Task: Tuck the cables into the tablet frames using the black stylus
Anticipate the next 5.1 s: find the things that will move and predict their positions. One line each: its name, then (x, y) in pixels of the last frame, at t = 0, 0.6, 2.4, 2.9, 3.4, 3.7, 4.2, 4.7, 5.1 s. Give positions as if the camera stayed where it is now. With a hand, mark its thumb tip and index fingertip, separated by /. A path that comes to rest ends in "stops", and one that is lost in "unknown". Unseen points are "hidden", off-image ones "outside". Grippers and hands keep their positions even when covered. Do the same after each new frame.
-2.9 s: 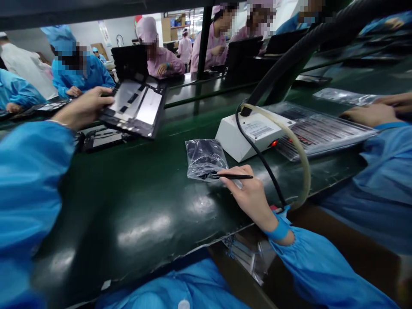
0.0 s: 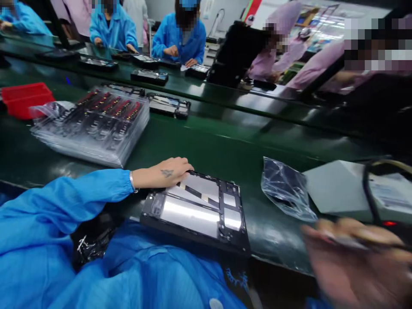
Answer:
black tablet frame with silver panels: (196, 209) (190, 216) (193, 221) stops
black stylus tool: (360, 244) (226, 174) hidden hidden (228, 168) (202, 176) (204, 173) (208, 179) (199, 202)
thin black flex cable: hidden hidden hidden hidden (127, 82) (183, 169) (182, 164) (189, 167) (181, 182)
left hand: (188, 174)/(191, 172) (185, 180)/(187, 183) (141, 126)/(143, 126) (105, 102)/(107, 100) (116, 86)/(122, 85) (183, 200)/(190, 193) (186, 204)/(193, 198) (184, 176)/(181, 175) (168, 191)/(163, 201)
right hand: (367, 244)/(340, 228) (216, 174)/(212, 175) unknown

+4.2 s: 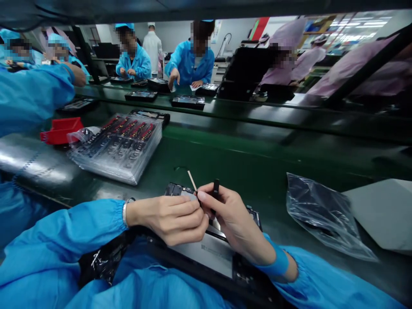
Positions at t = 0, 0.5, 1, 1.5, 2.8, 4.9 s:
black stylus tool: (215, 192) (219, 199) (210, 224) (210, 207) (240, 191) (222, 204)
thin black flex cable: (192, 182) (198, 186) (190, 201) (191, 210) (215, 196) (187, 222)
left hand: (197, 225)/(204, 218) (194, 195)/(190, 194) (178, 210)/(173, 220) unknown
right hand: (197, 193)/(198, 197) (201, 193)/(197, 197) (197, 217)/(192, 219) (189, 214)/(196, 214) (214, 188)/(211, 192) (202, 206)/(204, 210)

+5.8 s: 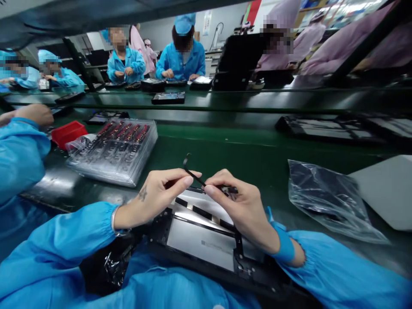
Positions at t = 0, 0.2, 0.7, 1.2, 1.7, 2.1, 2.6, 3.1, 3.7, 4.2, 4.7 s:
black tablet frame with silver panels: (203, 236) (208, 237) (212, 239) (211, 240) (210, 241) (209, 242) (208, 241) (208, 240) (207, 240) (207, 238) (205, 232)
black stylus tool: (229, 191) (239, 200) (245, 207) (245, 205) (244, 206) (243, 205) (249, 201) (248, 208) (245, 208) (243, 207) (322, 268)
thin black flex cable: (195, 176) (205, 190) (216, 197) (216, 197) (219, 199) (219, 199) (221, 198) (221, 200) (221, 199) (221, 198) (229, 200)
left hand: (191, 181)/(197, 181) (187, 192)/(195, 187) (190, 193)/(193, 193) (194, 200)/(199, 197) (197, 199)/(203, 199) (198, 198)/(204, 199) (193, 203)/(206, 200) (195, 203)/(210, 198) (195, 200)/(210, 196) (198, 200)/(211, 196) (215, 203)/(221, 200)
right hand: (206, 186)/(206, 191) (222, 193)/(223, 202) (235, 204)/(238, 212) (234, 203)/(237, 211) (234, 204)/(237, 211) (234, 203)/(237, 211) (233, 198)/(238, 209) (236, 205)/(237, 210) (238, 207)/(237, 210) (238, 207)/(238, 210) (313, 249)/(251, 224)

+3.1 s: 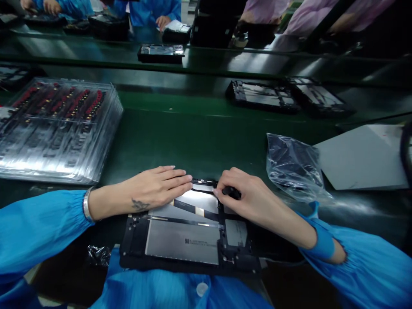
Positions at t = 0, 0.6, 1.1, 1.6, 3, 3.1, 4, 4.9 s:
black tablet frame with silver panels: (190, 226) (189, 226) (189, 225) (187, 218) (236, 225) (369, 182) (230, 189) (336, 153)
black stylus tool: (230, 192) (227, 192) (225, 191) (348, 303) (398, 293) outside hidden hidden
thin black flex cable: (203, 187) (203, 186) (203, 185) (212, 188) hidden hidden hidden hidden
left hand: (175, 196)/(191, 187) (175, 194)/(191, 185) (179, 193)/(193, 186) (198, 193)/(203, 187) (214, 166)/(213, 150) (221, 164)/(204, 167) (189, 159)/(176, 180) (187, 176)/(180, 163)
right hand: (219, 190)/(219, 195) (220, 192)/(218, 194) (219, 191)/(220, 194) (339, 279)/(247, 231) (275, 266)/(272, 251) (320, 254)/(317, 225) (265, 197)/(260, 172) (326, 267)/(317, 254)

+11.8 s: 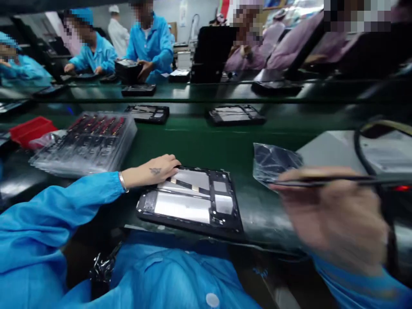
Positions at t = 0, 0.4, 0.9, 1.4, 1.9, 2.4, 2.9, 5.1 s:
black tablet frame with silver panels: (190, 199) (191, 222) (192, 225) (193, 226) (195, 228) (196, 229) (197, 231) (195, 205)
left hand: (177, 169)/(177, 168) (161, 186)/(174, 186) (169, 184)/(175, 186) (170, 185)/(177, 184) (170, 185)/(176, 185) (170, 184)/(177, 184) (170, 184)/(176, 184) (99, 122)/(100, 120)

